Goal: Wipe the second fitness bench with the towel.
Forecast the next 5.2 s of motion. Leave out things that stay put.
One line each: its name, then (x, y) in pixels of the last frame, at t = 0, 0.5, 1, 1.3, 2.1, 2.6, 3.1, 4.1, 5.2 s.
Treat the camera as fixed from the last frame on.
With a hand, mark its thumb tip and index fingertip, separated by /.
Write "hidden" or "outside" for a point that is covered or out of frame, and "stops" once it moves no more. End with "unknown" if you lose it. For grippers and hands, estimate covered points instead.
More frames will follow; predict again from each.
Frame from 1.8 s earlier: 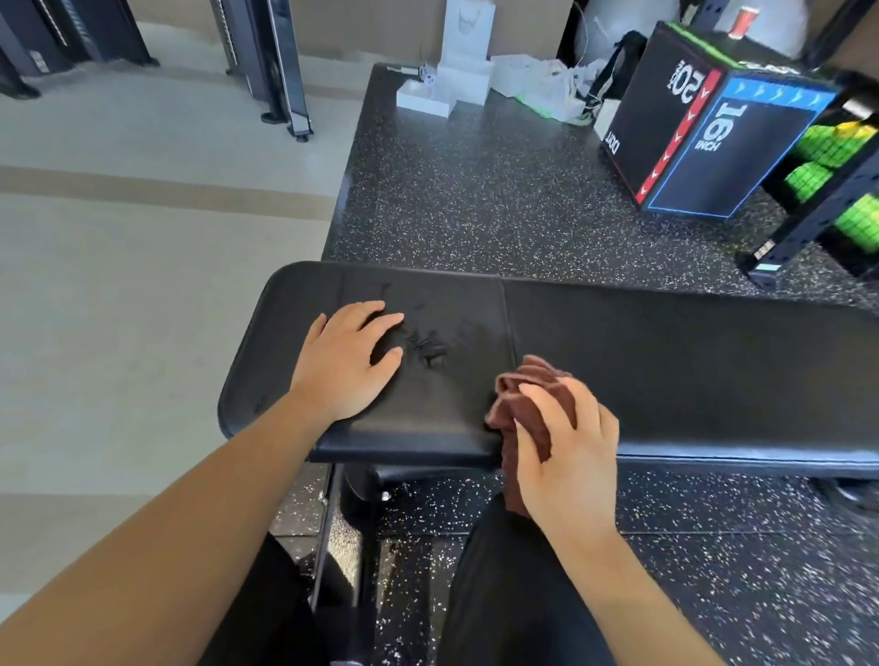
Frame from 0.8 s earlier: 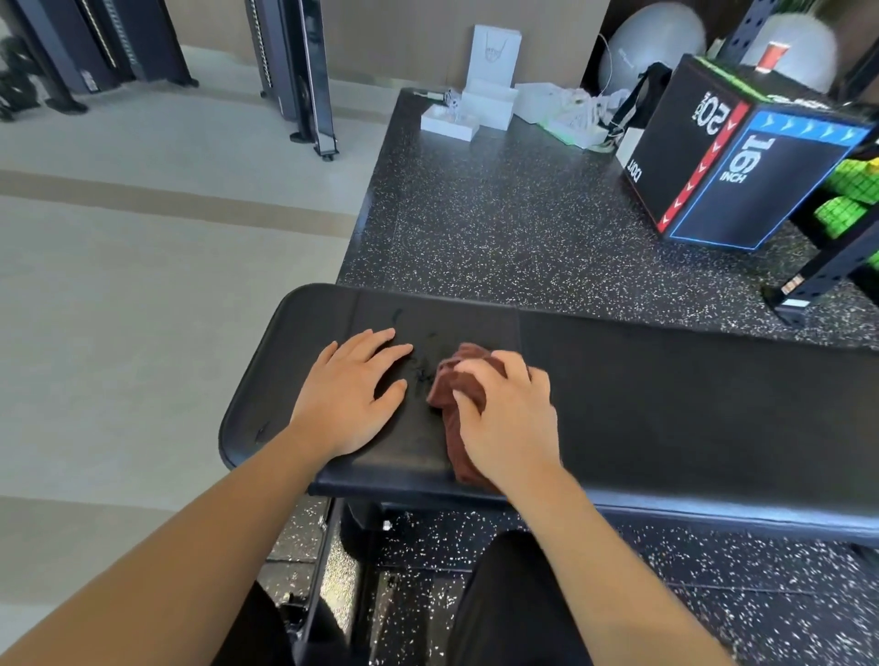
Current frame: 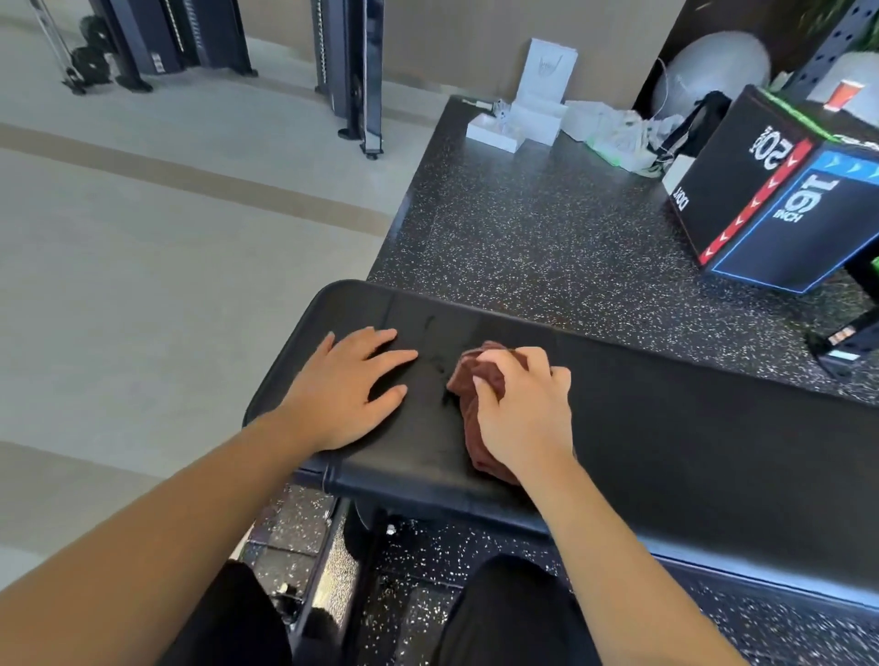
brown towel: (482, 402) (454, 358) (416, 328) (407, 348) (326, 364) (282, 412) (448, 459) (412, 420) (422, 339)
left hand: (401, 386)/(414, 347) (374, 377)/(380, 338) (354, 386)/(361, 346) (352, 387)/(357, 348) (238, 393)/(244, 369) (178, 387)/(190, 366) (332, 381)/(341, 355) (346, 390)/(351, 364) (330, 317)/(339, 301)
right hand: (480, 376)/(479, 357) (449, 327)/(446, 314) (406, 294)/(402, 282) (392, 316)/(389, 302) (305, 328)/(304, 311) (248, 410)/(255, 374) (444, 473)/(439, 432) (382, 425)/(403, 368) (411, 352)/(405, 315)

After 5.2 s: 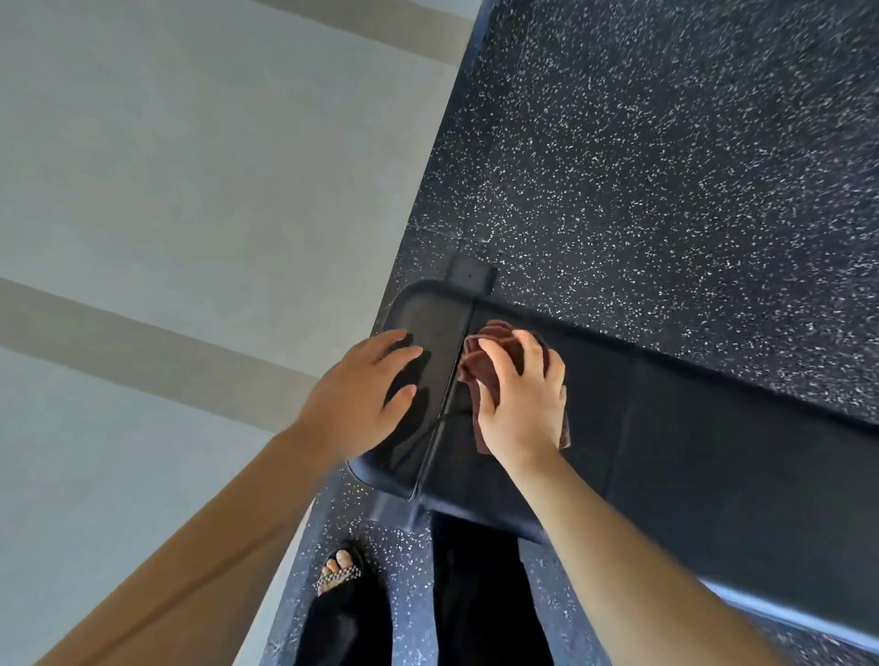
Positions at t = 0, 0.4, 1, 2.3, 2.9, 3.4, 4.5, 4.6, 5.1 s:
brown towel: (497, 376) (521, 318) (557, 335) (777, 398) (796, 410) outside outside outside outside
left hand: (412, 382)/(418, 343) (454, 331)/(441, 290) (461, 331)/(453, 283) (677, 353)/(659, 367) (683, 353)/(659, 364) (875, 410)/(826, 412) outside outside outside
right hand: (485, 389)/(482, 344) (511, 313)/(514, 280) (551, 322)/(557, 302) (757, 381)/(765, 372) (787, 388)/(789, 379) outside outside outside outside

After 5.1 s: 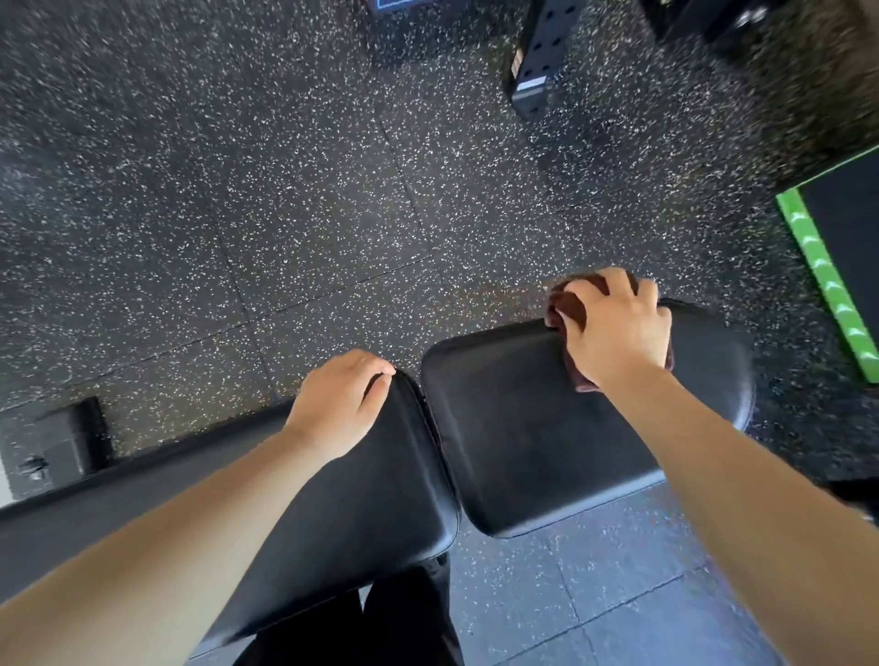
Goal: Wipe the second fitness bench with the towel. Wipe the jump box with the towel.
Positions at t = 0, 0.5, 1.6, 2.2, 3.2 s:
brown towel: (578, 324) (551, 407) hidden outside outside
left hand: (381, 374)/(390, 376) (361, 405)/(374, 401) unknown
right hand: (567, 316)/(576, 293) (548, 393)/(554, 363) unknown

